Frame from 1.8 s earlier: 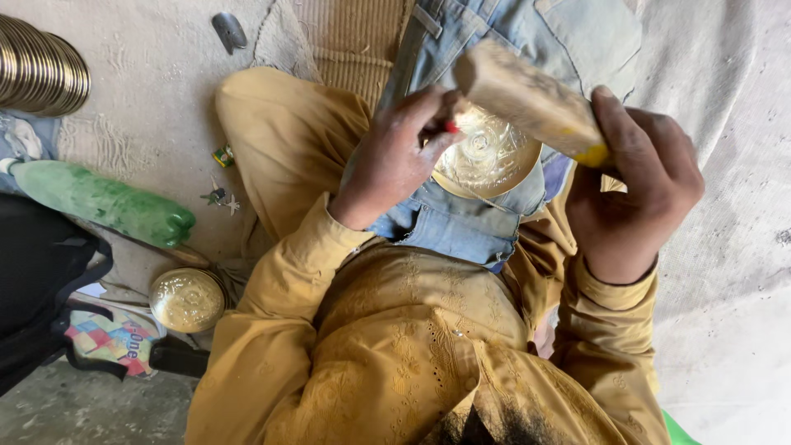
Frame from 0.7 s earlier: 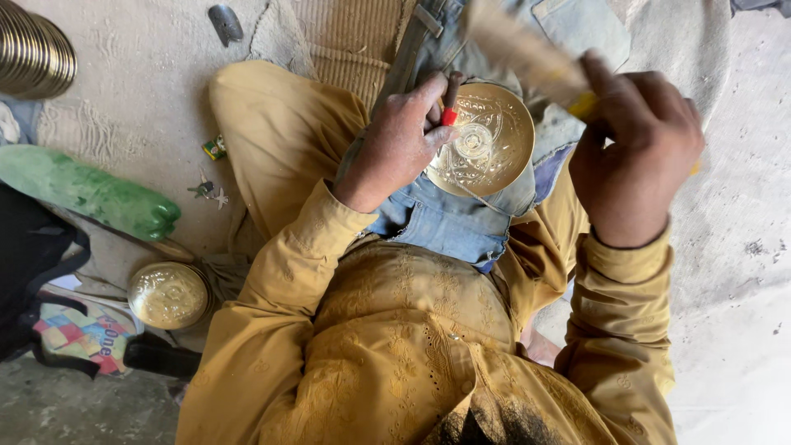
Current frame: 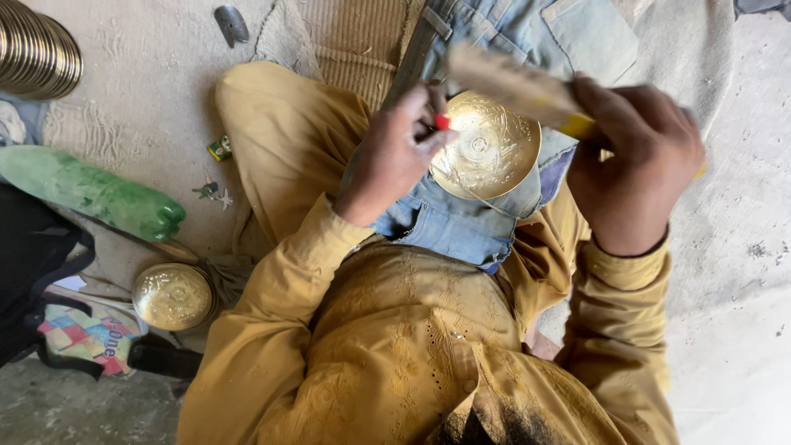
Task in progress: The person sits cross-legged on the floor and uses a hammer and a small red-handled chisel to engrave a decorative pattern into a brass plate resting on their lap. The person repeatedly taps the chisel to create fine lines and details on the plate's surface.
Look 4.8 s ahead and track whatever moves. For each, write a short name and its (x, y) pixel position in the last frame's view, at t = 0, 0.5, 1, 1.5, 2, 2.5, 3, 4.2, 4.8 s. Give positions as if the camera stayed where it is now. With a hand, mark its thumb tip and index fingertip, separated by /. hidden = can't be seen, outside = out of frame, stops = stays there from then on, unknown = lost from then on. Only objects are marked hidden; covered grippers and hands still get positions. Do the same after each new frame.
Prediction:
wooden mallet stick with yellow handle: (559, 114) (590, 174) (551, 149) (553, 145) (543, 120) (547, 99) (535, 101) (540, 80) (529, 81)
small red-handled chisel: (441, 120) (464, 138) (439, 118) (440, 132) (439, 131) (437, 135) (437, 134) (434, 136) (433, 140)
engraved brass plate: (483, 145) (502, 154) (477, 145) (474, 153) stops
left hand: (455, 127)/(443, 111) (470, 126)/(470, 108) (439, 119)/(443, 103) (454, 145)/(438, 115) (455, 145)/(436, 124) (452, 147)/(437, 125) (452, 148)/(435, 127) (449, 151)/(435, 128) (450, 156)/(432, 140)
right hand: (592, 103)/(582, 82) (561, 160)/(588, 143) (511, 167)/(533, 144) (537, 180)/(561, 140) (594, 105)/(559, 88) (582, 109)/(547, 87) (597, 108)/(558, 75) (584, 101)/(552, 77) (577, 90)/(538, 73)

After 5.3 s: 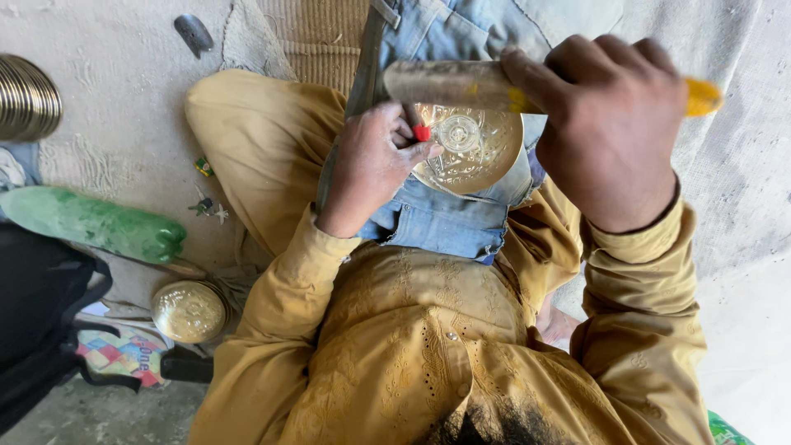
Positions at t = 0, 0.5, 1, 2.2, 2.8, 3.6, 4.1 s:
wooden mallet stick with yellow handle: (519, 90) (512, 154) (507, 129) (596, 181) (597, 215) (584, 187) (611, 205)
small red-handled chisel: (421, 131) (400, 123) (374, 150) (489, 153) (501, 175) (473, 156) (482, 179)
engraved brass plate: (463, 137) (456, 144) (436, 137) (432, 150) stops
left hand: (439, 146)/(419, 131) (408, 131)/(405, 114) (379, 157)/(378, 125) (493, 172)/(516, 118) (488, 198)/(505, 176) (475, 176)/(492, 124) (474, 192)/(494, 169)
right hand: (572, 76)/(526, 66) (494, 188)/(522, 147) (491, 131)/(503, 127) (578, 216)/(619, 179) (579, 232)/(612, 213) (566, 216)/(605, 180) (579, 231)/(617, 198)

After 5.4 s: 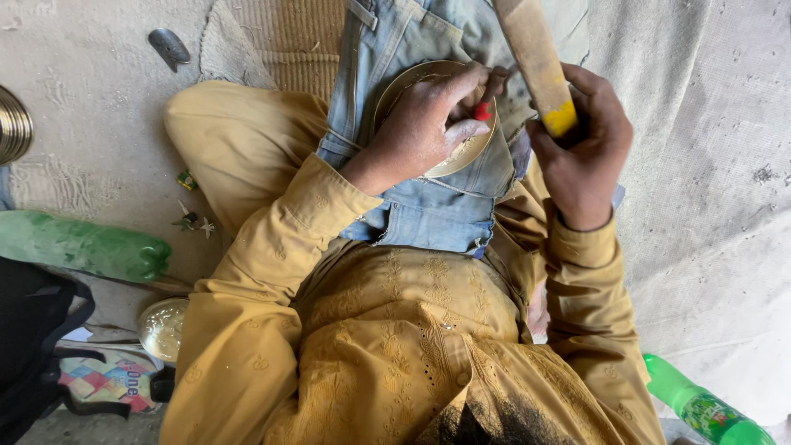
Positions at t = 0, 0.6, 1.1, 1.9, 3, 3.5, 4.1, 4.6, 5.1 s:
wooden mallet stick with yellow handle: (544, 80) (624, 117) (595, 144) (579, 157) (600, 171) (541, 189) (562, 204) (571, 161) (525, 53)
small red-handled chisel: (483, 110) (493, 119) (495, 128) (488, 139) (473, 156) (465, 164) (456, 170) (401, 129) (392, 114)
left hand: (489, 127)/(492, 65) (496, 139)/(510, 99) (488, 146)/(500, 120) (485, 159)/(485, 143) (464, 175)/(480, 155) (453, 179)/(469, 161) (439, 183)/(455, 167) (413, 138)/(400, 117) (411, 125)/(382, 107)
right hand: (530, 117)/(558, 76) (633, 150)/(653, 107) (606, 162)/(622, 134) (582, 177)/(601, 148) (559, 192)/(587, 172) (535, 207)/(556, 186) (541, 218)/(554, 206) (541, 186)/(576, 152) (568, 77)/(551, 21)

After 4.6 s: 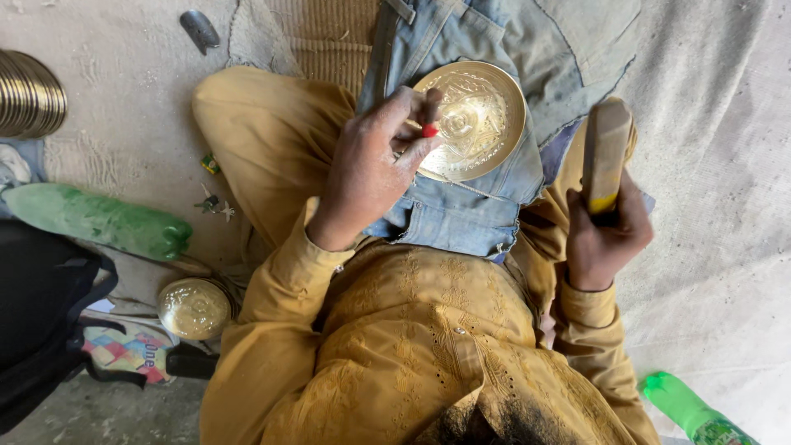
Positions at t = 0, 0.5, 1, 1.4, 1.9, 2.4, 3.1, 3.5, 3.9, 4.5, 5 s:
wooden mallet stick with yellow handle: (604, 171) (569, 56) (546, 71) (542, 79) (550, 117) (593, 129) (534, 63) (531, 60) (539, 70) (546, 64) (556, 59)
small red-handled chisel: (429, 129) (420, 111) (426, 112) (424, 115) (427, 84) (431, 100) (421, 90) (427, 96) (430, 97) stops
engraved brass plate: (465, 121) (465, 121) (465, 121) (465, 121) (480, 121) (491, 119) stops
left hand: (441, 139)/(429, 116) (439, 124)/(410, 104) (444, 128)/(425, 108) (444, 127)/(428, 105) (432, 91)/(427, 72) (446, 108)/(429, 67) (435, 101)/(415, 74) (442, 104)/(421, 69) (445, 104)/(427, 89) (447, 106)/(426, 84) (452, 110)/(430, 97)
right hand: (569, 194)/(610, 161) (613, 84)/(602, 24) (577, 50)/(547, 49) (584, 64)/(546, 58) (517, 146)/(554, 108) (583, 163)/(617, 119) (608, 93)/(565, 33) (621, 99)/(569, 36) (587, 57)/(536, 33) (638, 76)/(571, 9) (606, 50)/(558, 33)

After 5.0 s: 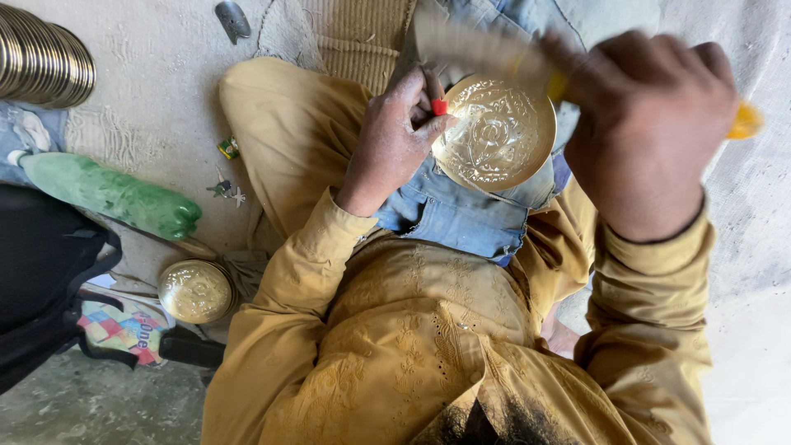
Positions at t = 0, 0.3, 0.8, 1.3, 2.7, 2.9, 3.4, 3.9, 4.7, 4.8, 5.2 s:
wooden mallet stick with yellow handle: (556, 77) (613, 129) (622, 103) (612, 114) (609, 159) (605, 152) (629, 126) (595, 117) (579, 95) (605, 68) (571, 55)
small red-handled chisel: (439, 106) (407, 87) (410, 94) (413, 92) (509, 109) (509, 109) (500, 103) (494, 100) (468, 97) (466, 98) (451, 99)
left hand: (456, 120)/(436, 106) (429, 96)/(407, 78) (432, 105)/(416, 82) (434, 101)/(419, 73) (503, 116)/(538, 86) (505, 114)/(541, 87) (505, 103)/(522, 81) (494, 111)/(500, 86) (478, 111)/(463, 97) (477, 112)/(460, 100) (462, 115)/(448, 102)
right hand: (601, 71)/(560, 53) (563, 150)/(588, 135) (569, 113)/(622, 85) (560, 136)/(594, 121) (600, 190)/(628, 152) (602, 183)/(630, 146) (617, 159)/(649, 121) (627, 131)/(646, 93) (635, 89)/(622, 58) (641, 92)/(628, 44) (624, 72)/(592, 33)

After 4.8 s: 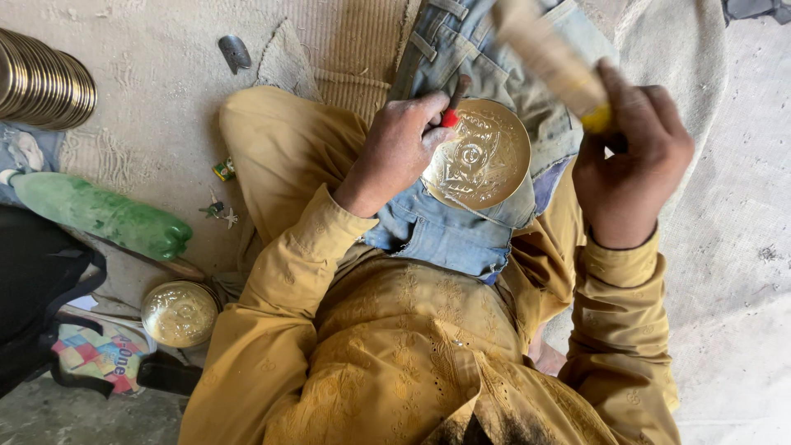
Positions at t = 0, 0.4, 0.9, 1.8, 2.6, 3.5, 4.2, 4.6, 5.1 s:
wooden mallet stick with yellow handle: (575, 89) (544, 77) (524, 99) (503, 105) (547, 148) (600, 252) (545, 91) (532, 81) (577, 128)
small red-handled chisel: (450, 117) (435, 119) (429, 124) (418, 135) (440, 122) (445, 122) (437, 111) (427, 117) (461, 129)
left hand: (460, 131)/(444, 119) (446, 134)/(433, 122) (445, 139)/(429, 127) (435, 149)/(417, 144) (434, 127)/(441, 104) (456, 131)/(449, 103) (449, 126)/(437, 105) (442, 129)/(425, 109) (467, 138)/(471, 101)
right hand: (609, 112)/(594, 67) (592, 93)/(561, 58) (557, 69)/(527, 53) (522, 83)/(481, 55) (521, 167)/(544, 161) (502, 211)/(530, 206) (593, 88)/(566, 73) (579, 80)/(553, 63) (548, 152)/(575, 122)

